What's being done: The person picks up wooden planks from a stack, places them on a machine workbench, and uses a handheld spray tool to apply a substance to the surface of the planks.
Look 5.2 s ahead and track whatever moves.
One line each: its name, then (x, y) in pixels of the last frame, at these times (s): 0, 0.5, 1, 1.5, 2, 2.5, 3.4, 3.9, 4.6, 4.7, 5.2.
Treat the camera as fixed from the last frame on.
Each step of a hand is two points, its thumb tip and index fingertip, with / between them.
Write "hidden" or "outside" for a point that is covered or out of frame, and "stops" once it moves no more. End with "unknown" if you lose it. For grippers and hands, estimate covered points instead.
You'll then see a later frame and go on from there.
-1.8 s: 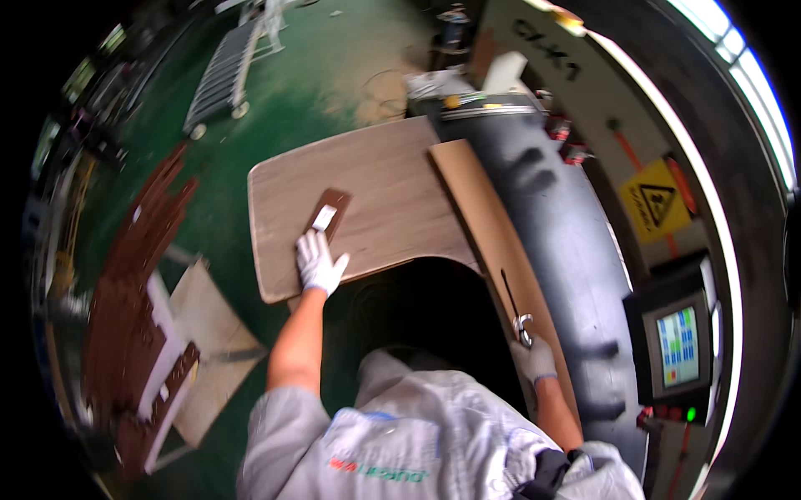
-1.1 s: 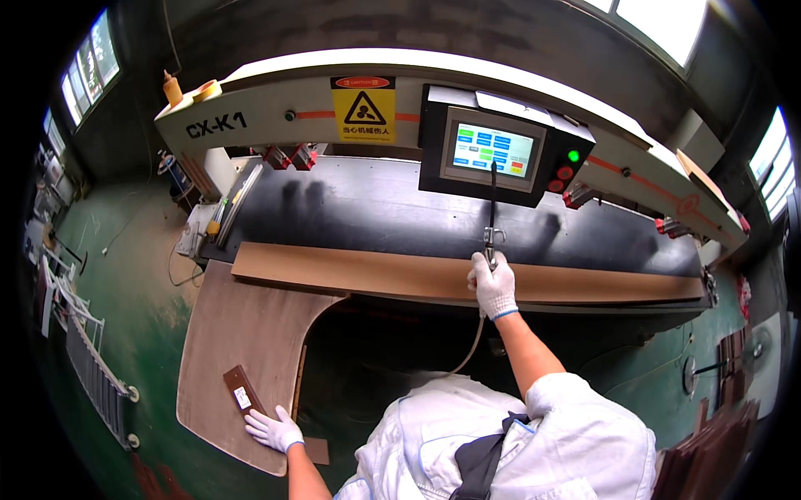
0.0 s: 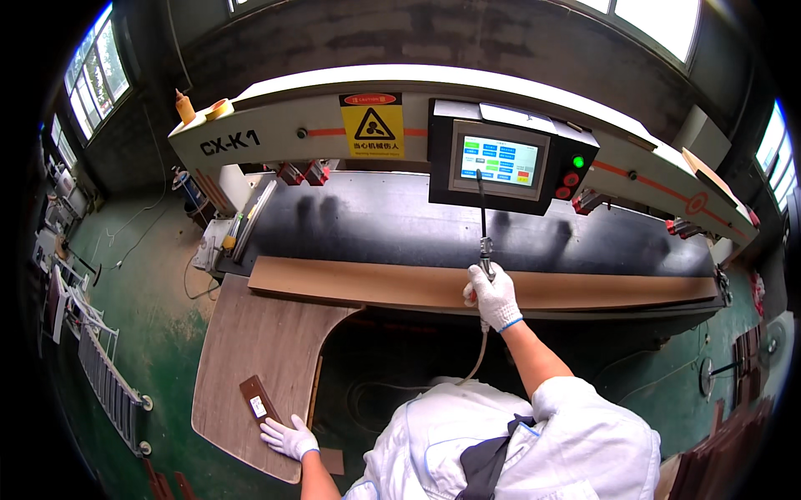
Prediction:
air spray gun with long black nozzle: (486, 251) (487, 259) (496, 246) (482, 260) (498, 285) (549, 293) (588, 273) (471, 290) (390, 398) (397, 427) outside
long tan board: (463, 287) (463, 287) (463, 287) (463, 287) (494, 286) (553, 273) (559, 247) (438, 265) (351, 258) stops
right hand: (471, 268)/(473, 279) (473, 275)/(474, 286) (482, 259)/(480, 271) (468, 281)/(472, 290) (502, 313)/(509, 296) (545, 318)/(557, 293) (588, 290)/(595, 292) (482, 300)/(491, 295) (413, 388)/(408, 381) (417, 416)/(411, 413) outside

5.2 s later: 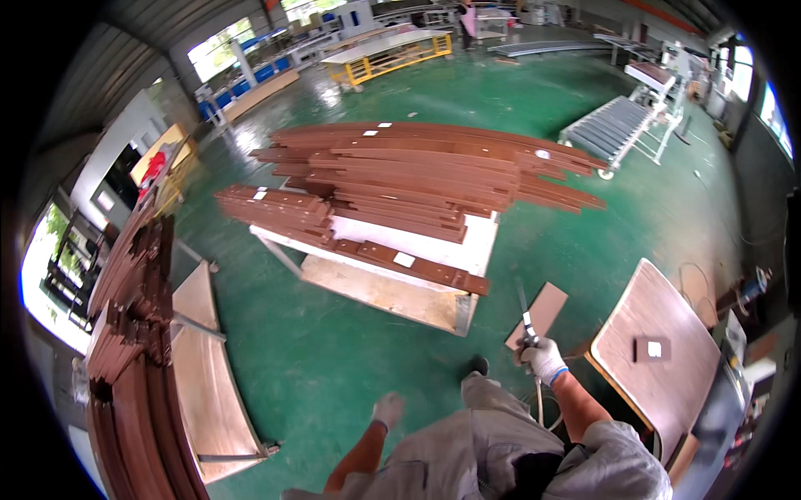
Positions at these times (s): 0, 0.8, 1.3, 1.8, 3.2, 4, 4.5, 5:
air spray gun with long black nozzle: (528, 327) (551, 190) (539, 177) (567, 194) outside (617, 462) outside outside
bundle of brown wooden planks: (423, 169) (423, 162) (411, 166) (434, 174) (621, 372) (687, 348) stops
brown wooden plank: hidden hidden hidden hidden hidden hidden (656, 378) outside
left hand: (401, 399)/(401, 396) (317, 162)/(318, 180) (318, 174)/(322, 181) (329, 183)/(331, 191) (586, 268)/(592, 273) (653, 259)/(661, 242) (658, 344)/(676, 353) outside
right hand: (524, 355)/(520, 346) (543, 189)/(531, 204) (531, 174)/(521, 187) (556, 196)/(541, 201) (585, 498)/(583, 495) (617, 441)/(608, 443) outside outside

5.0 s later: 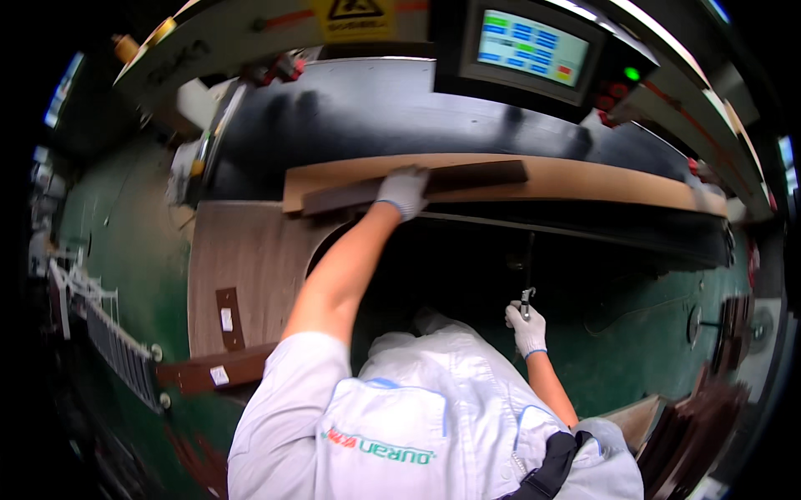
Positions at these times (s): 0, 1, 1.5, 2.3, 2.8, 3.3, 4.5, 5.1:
air spray gun with long black nozzle: (526, 297) (329, 294) (429, 213) (398, 220) (458, 243) (497, 259) (407, 239) (483, 235)
brown wooden plank: (419, 185) (453, 180) (453, 180) (453, 180) (453, 180) (453, 180) hidden hidden
brown wooden plank with label: hidden (241, 361) (268, 192) (270, 172) stops
brown wooden plank: hidden hidden hidden (235, 374) (365, 202) (430, 176) (437, 187) hidden
brown wooden plank with label: hidden hidden hidden hidden hidden hidden (238, 353) (419, 187)
left hand: (424, 199)/(425, 169) (233, 376)/(224, 351) (275, 206)/(256, 201) (216, 348)/(211, 355) (351, 228)/(355, 196) (415, 197)/(425, 168) (238, 362)/(233, 339) (462, 192)/(463, 166)
right hand: (509, 308)/(510, 306) (340, 312)/(341, 303) (421, 236)/(422, 231) (399, 243)/(403, 239) (454, 256)/(459, 254) (491, 269)/(494, 269) (408, 256)/(411, 248) (471, 249)/(473, 235)

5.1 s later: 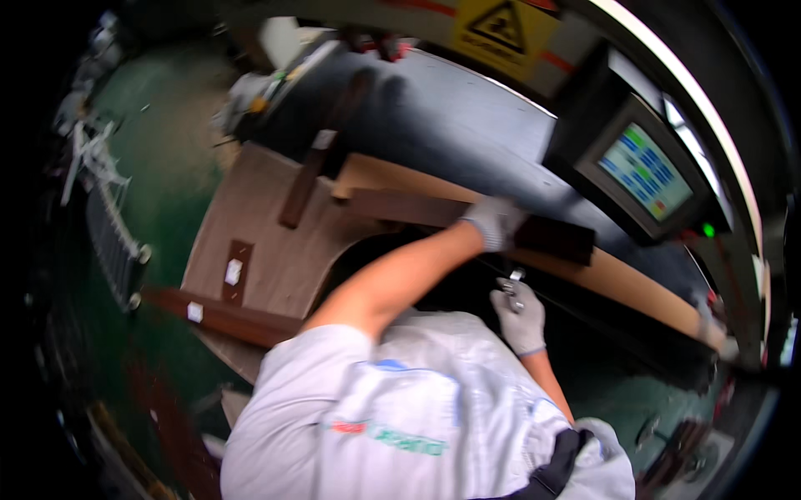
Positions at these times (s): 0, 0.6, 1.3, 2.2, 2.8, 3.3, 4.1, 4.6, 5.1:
air spray gun with long black nozzle: (513, 289) (475, 286) (450, 286) (434, 278) (444, 252) (440, 187) (435, 144) (397, 151) (433, 155)
short brown wood piece with label: (235, 271) (235, 271) (235, 271) (235, 271) (235, 271) (235, 271) (235, 271) (217, 248) (209, 250)
brown wooden plank with label: (473, 217) (493, 233) stops
brown wooden plank with label: hidden hidden (240, 305) (314, 157) (351, 135) (336, 145) (315, 161) (315, 161) (322, 143)
brown wooden plank with label: hidden hidden hidden (310, 118) (341, 109) (313, 127) (275, 154) (275, 154) (286, 139)
left hand: (510, 240)/(520, 216) (240, 296)/(241, 272) (239, 324)/(246, 292) (325, 150)/(308, 137) (365, 130)/(355, 120) (336, 159)/(318, 128) (292, 215)/(278, 185) (239, 271)/(223, 252) (329, 219)/(308, 173)
right hand: (498, 297)/(505, 284) (470, 301)/(472, 291) (442, 302)/(446, 293) (421, 294)/(429, 287) (431, 270)/(439, 264) (433, 201)/(440, 218) (430, 155)/(438, 171) (396, 166)/(409, 178) (429, 171)/(442, 178)

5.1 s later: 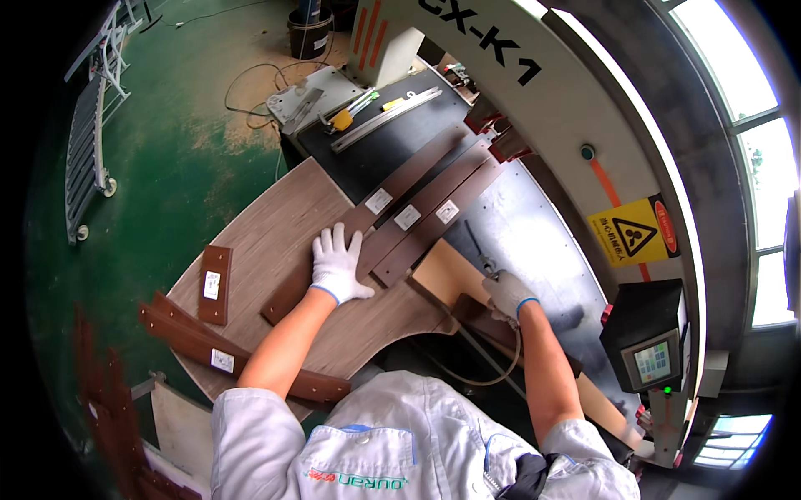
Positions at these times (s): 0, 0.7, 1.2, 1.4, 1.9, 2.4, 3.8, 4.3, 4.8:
air spray gun with long black nozzle: (489, 266) (490, 237) (489, 236) (487, 240) (484, 234) (487, 234) (521, 269) (536, 324) (537, 307)
short brown wood piece with label: (214, 285) (214, 285) (214, 285) (214, 285) (214, 285) (214, 285) (227, 251) (466, 159) (477, 154)
brown wooden plank with label: (403, 222) (417, 196) (416, 196) (414, 198) (407, 204) (405, 208) (411, 201) stops
brown wooden plank with label: (373, 206) (401, 178) (400, 177) (398, 179) (391, 186) stops
left hand: (365, 290)/(354, 232) (387, 249)/(388, 201) (398, 255)/(391, 203) (397, 256)/(392, 205) (340, 312)/(353, 260) (328, 308)/(324, 249) (243, 274)/(226, 259) (460, 158)/(463, 157) (461, 164)/(470, 154)
right hand: (484, 282)/(489, 287) (483, 254)/(488, 264) (482, 251)/(485, 263) (480, 257)/(486, 264) (480, 252)/(484, 263) (479, 251)/(485, 259) (511, 287)/(500, 288) (523, 337)/(517, 333) (526, 320)/(520, 317)

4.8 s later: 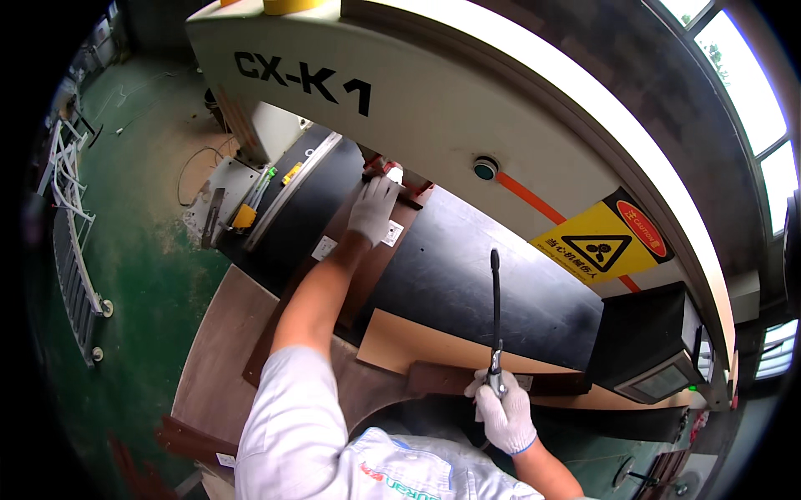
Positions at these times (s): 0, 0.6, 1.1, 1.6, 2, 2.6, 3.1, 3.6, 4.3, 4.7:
air spray gun with long black nozzle: (496, 366) (472, 295) (489, 337) (458, 362) (332, 319) (356, 276) (360, 263) (369, 256) (366, 264) (376, 257)
left hand: (386, 206)/(391, 190) (309, 360)/(273, 322) (298, 374)/(260, 343) (277, 353)/(254, 341) (282, 351)/(256, 338) (309, 362)/(284, 337) (308, 355)/(287, 333) stops
right hand: (481, 389)/(479, 381) (456, 318)/(449, 327) (473, 357)/(462, 359) (447, 386)/(449, 387) (354, 343)/(359, 334) (359, 304)/(370, 283) (367, 294)/(381, 267) (374, 286)/(386, 259) (370, 297)/(383, 265) (380, 290)/(391, 259)

